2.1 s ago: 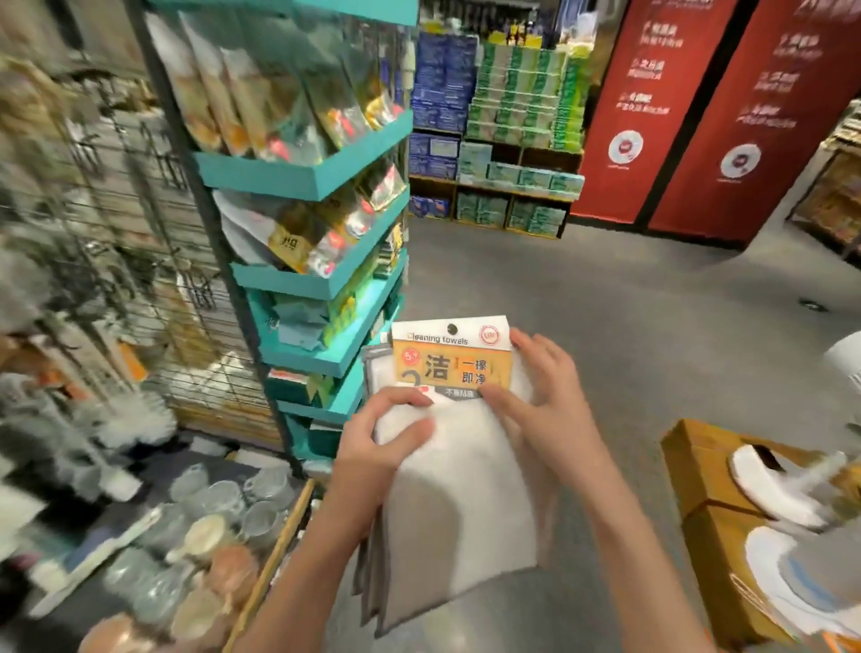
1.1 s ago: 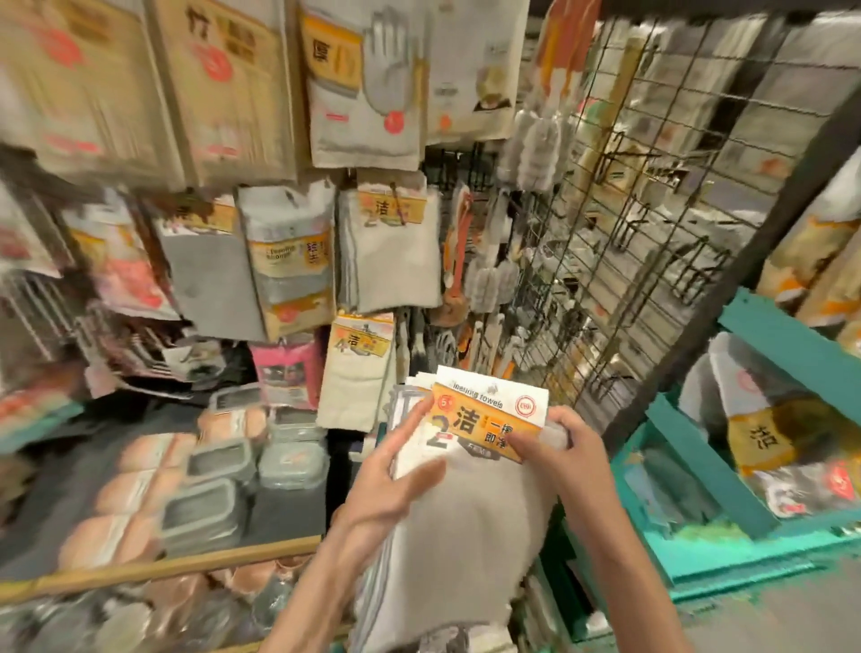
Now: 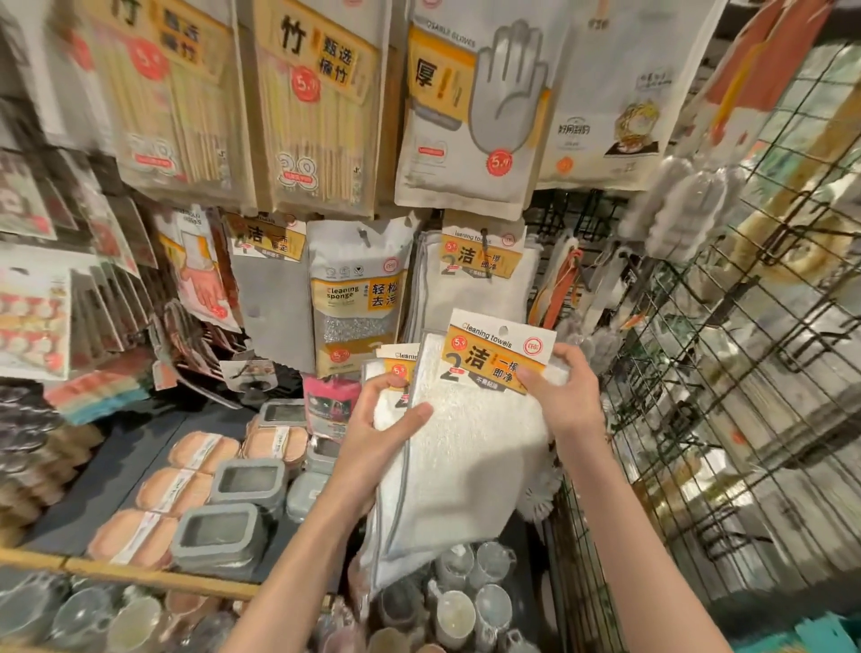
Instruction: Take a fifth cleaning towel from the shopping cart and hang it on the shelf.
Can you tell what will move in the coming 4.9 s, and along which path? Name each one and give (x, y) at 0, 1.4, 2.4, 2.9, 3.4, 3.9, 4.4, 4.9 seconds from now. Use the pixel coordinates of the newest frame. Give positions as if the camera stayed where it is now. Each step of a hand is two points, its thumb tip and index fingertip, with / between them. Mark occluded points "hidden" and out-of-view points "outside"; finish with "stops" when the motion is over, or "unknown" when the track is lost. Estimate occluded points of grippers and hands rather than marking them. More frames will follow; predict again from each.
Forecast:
white cleaning towel pack with yellow label: (471, 434) (471, 329) (472, 306) (461, 290) stops
white cleaning towel pack with yellow label: (386, 471) (414, 447) (407, 454) (393, 461) (382, 468) (391, 461) (399, 455) (417, 441)
left hand: (429, 403)/(409, 377) (409, 382)/(389, 358) (394, 410)/(375, 375) (377, 420)/(360, 384) (368, 428)/(349, 391) (371, 424)/(355, 382) (377, 420)/(358, 370) (396, 416)/(348, 353)
right hand: (517, 368)/(535, 352) (507, 281)/(498, 266) (467, 340)/(465, 326) (451, 349)/(450, 332) (442, 350)/(428, 342) (413, 395)/(423, 347) (419, 390)/(435, 355) (452, 375)/(468, 349)

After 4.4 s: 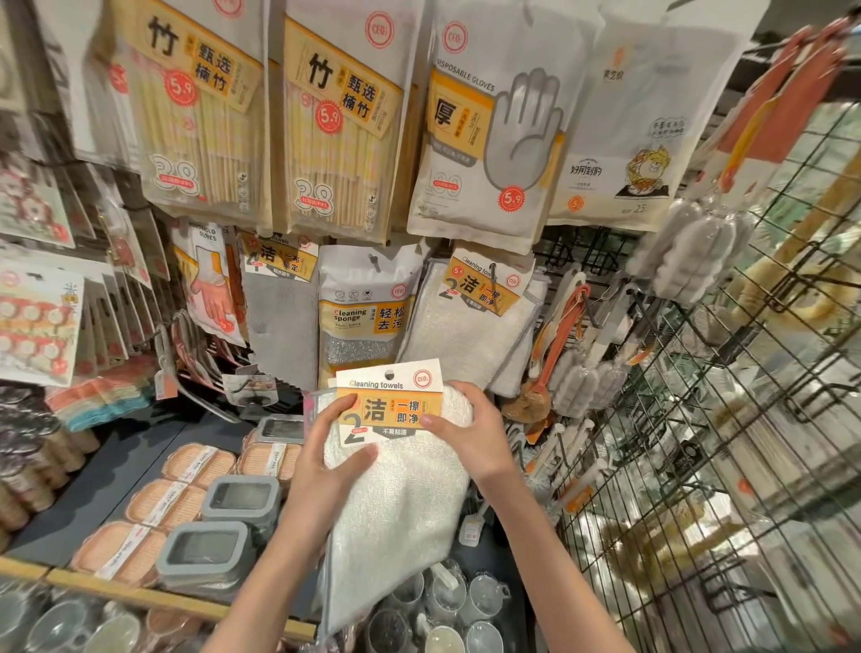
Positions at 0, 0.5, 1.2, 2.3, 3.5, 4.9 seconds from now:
white cleaning towel pack with yellow label: (397, 485) (418, 471) (455, 402) (470, 344) (458, 322) (466, 319)
white cleaning towel pack with yellow label: hidden hidden (373, 478) (390, 455) (332, 466) (338, 474)
left hand: (376, 447)/(360, 396) (396, 445)/(352, 378) (393, 414)/(365, 378) (375, 423)/(351, 381) (315, 430)/(282, 388) (318, 442)/(288, 393)
right hand: (421, 419)/(438, 384) (454, 404)/(472, 379) (495, 344)/(516, 322) (501, 318)/(504, 294) (401, 366)/(399, 346) (357, 402)/(373, 357)

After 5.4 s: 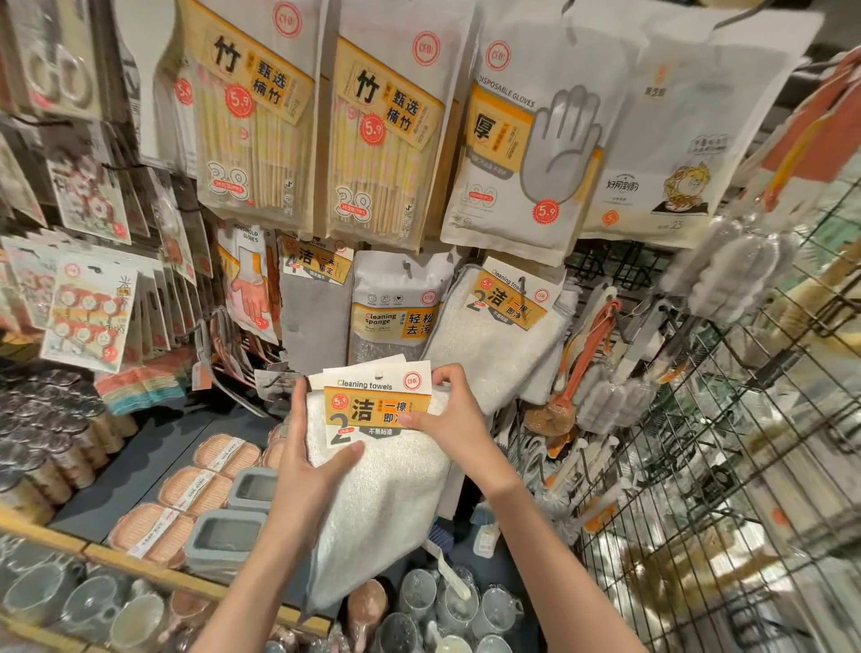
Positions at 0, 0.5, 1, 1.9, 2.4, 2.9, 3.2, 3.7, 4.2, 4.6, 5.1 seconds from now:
white cleaning towel pack with yellow label: (353, 437) (350, 400) (490, 399) (502, 358) (507, 350) (498, 348) (513, 336) stops
white cleaning towel pack with yellow label: hidden hidden (396, 453) (408, 442) (401, 445) (401, 463) (409, 470) (407, 482) (420, 482) (443, 459) (487, 408)
white cleaning towel pack with yellow label: hidden hidden hidden hidden hidden hidden hidden hidden hidden (364, 435) (393, 458)
left hand: (362, 446)/(312, 374) (384, 428)/(371, 399) (401, 416)/(383, 382) (390, 417)/(374, 381) (376, 423)/(358, 385) (382, 439)/(366, 394) (394, 448)/(382, 402) (390, 459)/(369, 395) (400, 451)/(378, 403) (392, 428)/(375, 406) (381, 413)/(378, 390)
right hand: (398, 414)/(430, 385) (447, 392)/(476, 367) (523, 349)/(555, 312) (537, 323)/(536, 305) (522, 328)/(534, 303) (477, 361)/(492, 327) (425, 399)/(443, 359) (424, 418)/(442, 381) (448, 417)/(469, 398) (484, 387)/(501, 367) (534, 345)/(552, 321)

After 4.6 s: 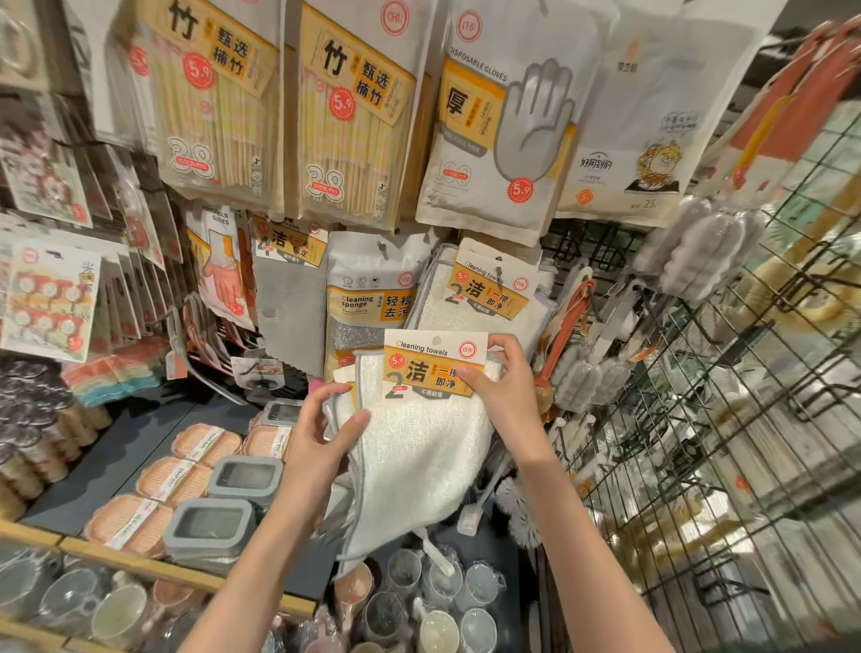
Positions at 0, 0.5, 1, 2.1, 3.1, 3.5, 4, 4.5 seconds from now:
white cleaning towel pack with yellow label: (420, 438) (463, 387) (464, 360) (473, 342) (487, 312) stops
white cleaning towel pack with yellow label: (340, 417) (375, 431) (382, 408) (390, 401) (396, 430) (398, 440) (417, 434) (449, 400)
white cleaning towel pack with yellow label: hidden hidden hidden hidden hidden hidden (339, 373) (354, 422)
left hand: (368, 410)/(351, 388) (357, 395)/(353, 371) (348, 388)/(364, 373) (358, 396)/(353, 362) (363, 407)/(326, 356) (366, 412)/(337, 360) (368, 404)/(337, 372) (352, 397)/(337, 366)
right hand: (461, 367)/(477, 347) (510, 324)/(527, 300) (518, 305)/(534, 286) (514, 307)/(507, 289) (434, 352)/(448, 325) (416, 385)/(437, 340) (436, 380)/(453, 349) (480, 350)/(500, 324)

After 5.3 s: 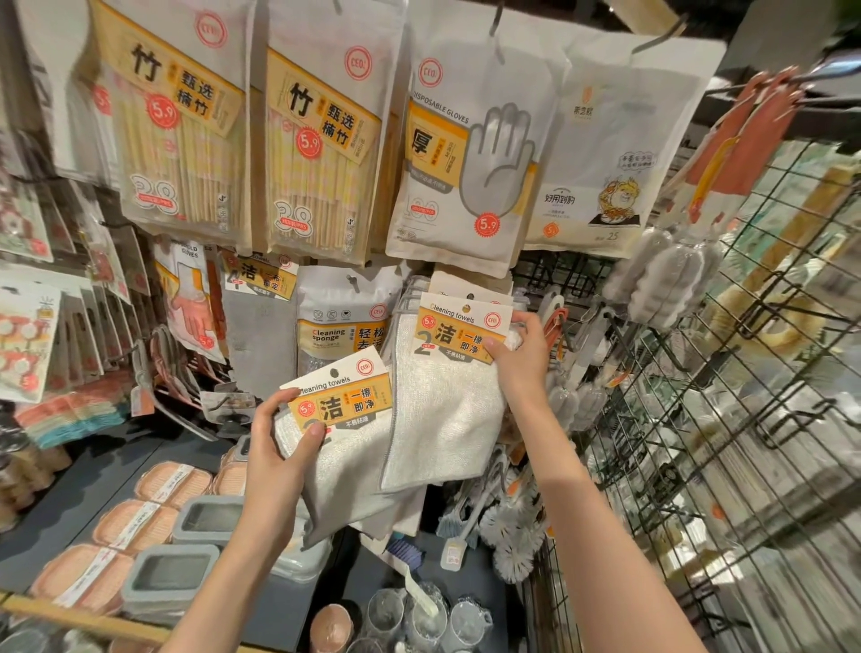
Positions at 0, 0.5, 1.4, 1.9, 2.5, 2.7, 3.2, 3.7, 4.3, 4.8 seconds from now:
white cleaning towel pack with yellow label: (448, 393) (454, 377) (463, 339) (463, 339) (463, 339) (463, 339) hidden hidden hidden hidden
white cleaning towel pack with yellow label: (347, 444) (349, 442) (374, 452) (378, 472) (423, 432) (448, 410) (454, 383) (445, 368) (446, 374) (458, 395)
left hand: (321, 423)/(302, 393) (314, 423)/(295, 392) (335, 430)/(319, 397) (339, 436)/(326, 407) (354, 438)/(360, 416) (353, 444)/(362, 421) (351, 441)/(362, 424) (346, 445)/(356, 427) (306, 482)/(314, 453) (210, 629)/(190, 570)
right hand: (488, 337)/(505, 317) (489, 332)/(483, 319) (414, 377)/(422, 356) (403, 417)/(397, 397) (466, 380)/(465, 365) (488, 365)/(487, 349) (496, 342)/(495, 326) (476, 348)/(474, 318) (452, 369)/(465, 329) (280, 540)/(279, 467)

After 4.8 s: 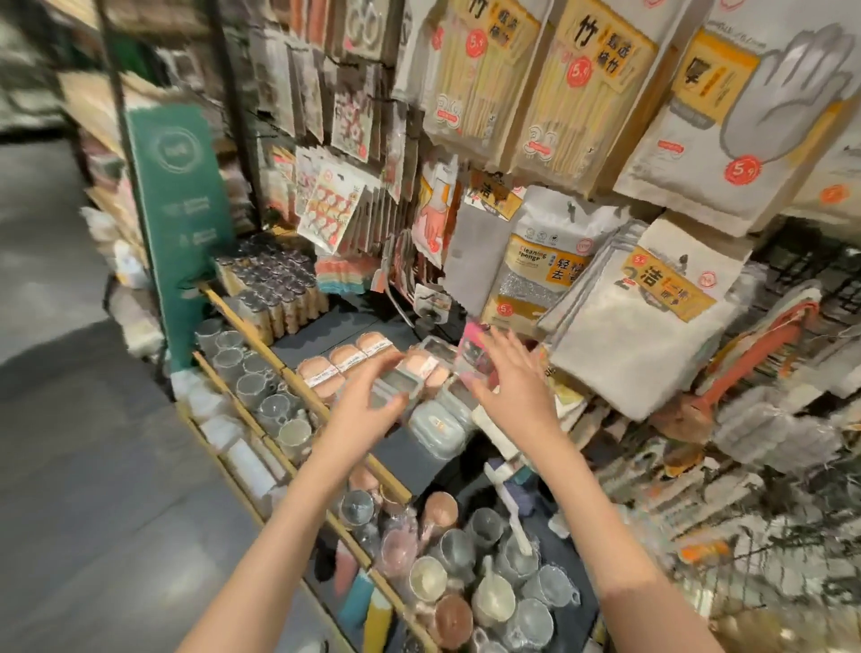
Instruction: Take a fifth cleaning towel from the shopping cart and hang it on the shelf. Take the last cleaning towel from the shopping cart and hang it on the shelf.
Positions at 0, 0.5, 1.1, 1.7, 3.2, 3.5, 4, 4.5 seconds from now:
left hand: (408, 390)/(408, 352) (17, 474)/outside outside unknown
right hand: (460, 368)/(475, 323) (78, 451)/(79, 391) outside outside outside outside outside outside

